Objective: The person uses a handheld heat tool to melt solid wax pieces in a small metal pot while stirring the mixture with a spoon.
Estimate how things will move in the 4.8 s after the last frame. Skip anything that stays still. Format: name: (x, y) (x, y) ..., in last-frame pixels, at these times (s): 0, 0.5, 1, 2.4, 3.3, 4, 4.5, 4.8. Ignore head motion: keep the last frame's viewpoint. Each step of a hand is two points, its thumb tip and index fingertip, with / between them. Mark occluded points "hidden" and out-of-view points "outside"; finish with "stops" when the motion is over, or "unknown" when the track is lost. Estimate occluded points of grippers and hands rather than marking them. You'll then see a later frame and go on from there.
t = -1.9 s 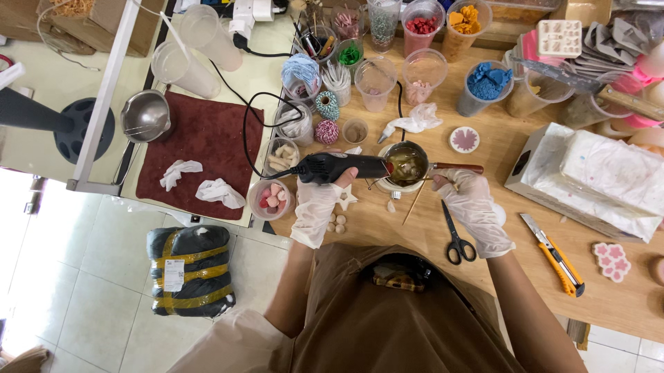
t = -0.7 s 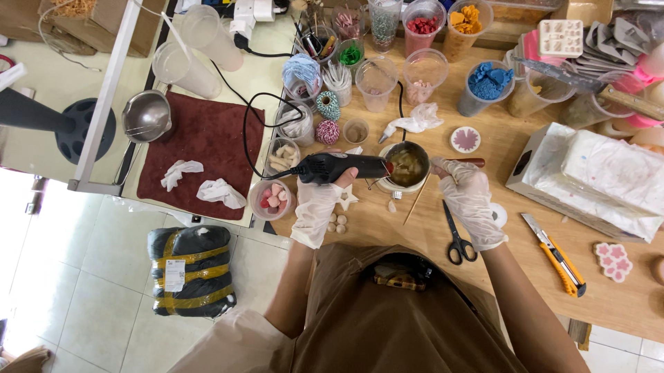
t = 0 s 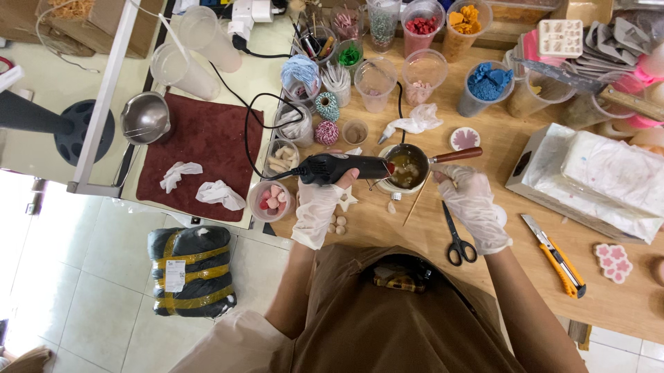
thin gold metal spoon: (427, 173) (418, 177) (424, 174) (425, 162) (426, 175) (427, 174) (413, 181) (413, 181)
left hand: (356, 173)/(341, 156) (355, 174)/(339, 155) (355, 173)/(338, 155) (362, 164)/(347, 144) (361, 165)/(347, 147) (358, 169)/(344, 152) (368, 170)/(354, 151) (371, 172)/(356, 153)
right hand: (438, 176)/(435, 165) (427, 183)/(423, 171) (431, 179)/(429, 171) (439, 175)/(434, 161) (443, 177)/(439, 171) (442, 194)/(456, 163) (406, 208)/(402, 204) (392, 199)/(386, 203)

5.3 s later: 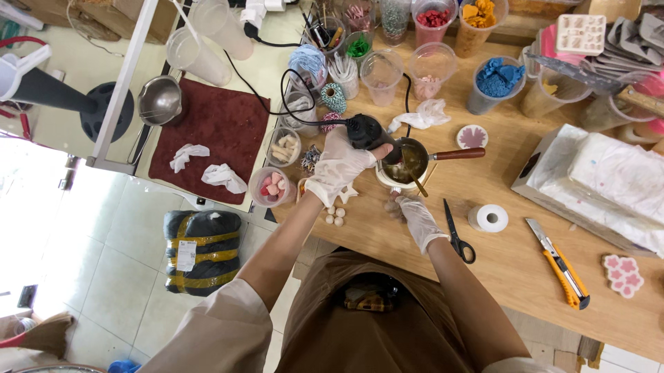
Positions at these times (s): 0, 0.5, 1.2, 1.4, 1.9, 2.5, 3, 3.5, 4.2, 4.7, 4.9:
black handheld heat gun: (371, 137) (377, 135) (343, 142) (340, 145) (338, 150) (337, 156) (340, 157) (337, 158) (349, 157) (355, 144) (353, 134)
thin gold metal spoon: (415, 180) (415, 180) (411, 173) (420, 161) (425, 168) (425, 168) (422, 160) (429, 171) (428, 178) stops
left hand: (388, 151)/(377, 140) (393, 151)/(383, 139) (358, 149)/(348, 134) (354, 151)/(342, 134) (351, 154)/(338, 138) (350, 162)/(338, 145) (353, 161)/(342, 148) (351, 161)/(339, 147) (363, 162)/(354, 152) (368, 149)/(362, 139) (366, 138)/(359, 135)
right hand: (397, 196)/(391, 198) (396, 194)/(389, 198) (415, 173)/(422, 183) (430, 167)/(438, 170) (408, 197)/(404, 197) (395, 198)/(402, 206) (435, 161)/(431, 155) (442, 168)/(440, 167) (446, 175)/(443, 174) stops

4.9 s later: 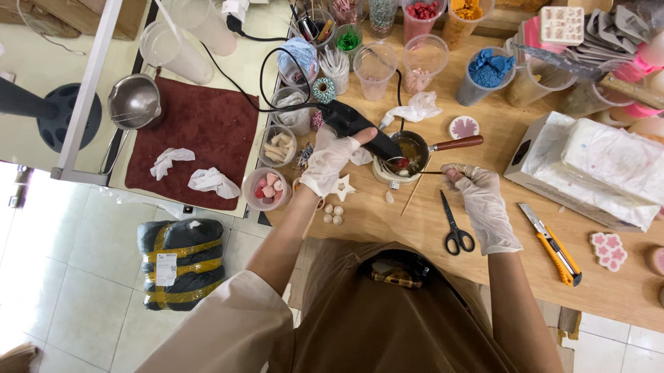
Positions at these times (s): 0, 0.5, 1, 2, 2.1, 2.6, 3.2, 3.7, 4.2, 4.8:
thin gold metal spoon: (428, 172) (431, 174) (430, 173) (429, 174) (429, 174) (430, 173) (430, 173) (429, 172) (426, 150) (424, 162)
left hand: (374, 133)/(365, 130) (367, 129)/(358, 124) (365, 130)/(357, 123) (369, 129)/(357, 125) (369, 128)/(356, 125) (371, 123)/(359, 120) (373, 127)/(363, 124) (374, 125)/(363, 124) (365, 119)/(355, 117) (366, 125)/(355, 118)
right hand: (451, 172)/(446, 170) (451, 174)/(445, 172) (449, 174)/(443, 172) (449, 176)/(443, 172) (449, 176)/(443, 172) (448, 175)/(444, 172) (450, 174)/(445, 171) (450, 175)/(444, 172) (445, 157)/(440, 148) (442, 159)/(438, 155)

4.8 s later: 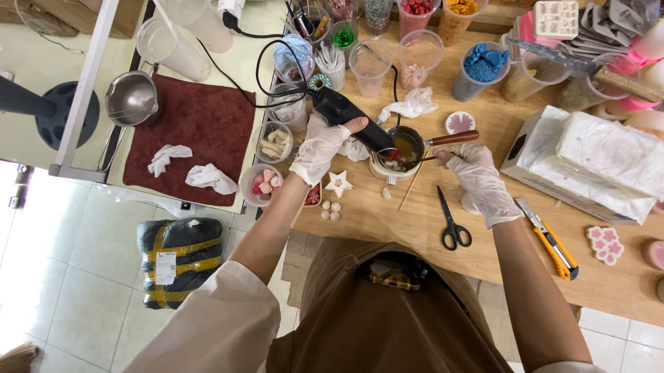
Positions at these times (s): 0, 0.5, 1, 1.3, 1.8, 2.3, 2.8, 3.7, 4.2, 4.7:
thin gold metal spoon: (423, 160) (425, 165) (428, 168) (428, 168) (428, 168) (422, 153) (422, 167) (424, 174) (423, 174) (425, 150)
right hand: (441, 156)/(437, 152) (445, 163)/(442, 160) (448, 170)/(443, 166) (449, 169)/(444, 169) (449, 169)/(444, 166) (434, 155)/(430, 149) (438, 170)/(433, 168) (443, 178)/(438, 175) (442, 178)/(438, 175) (441, 159)/(439, 151)

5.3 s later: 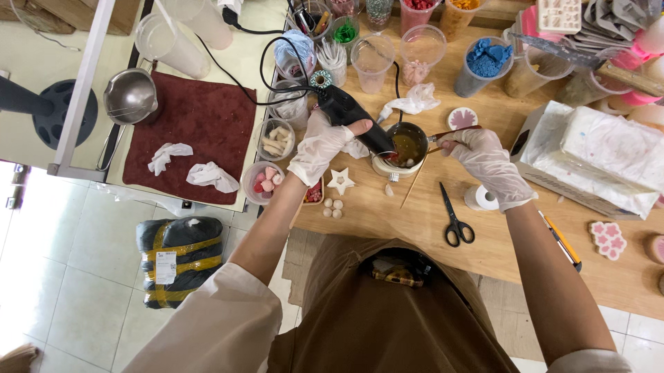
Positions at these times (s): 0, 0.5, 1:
black handheld heat gun: (355, 120) (368, 122) (360, 114)
left hand: (368, 126)/(356, 113) (380, 127)/(373, 117) (373, 118)/(363, 109)

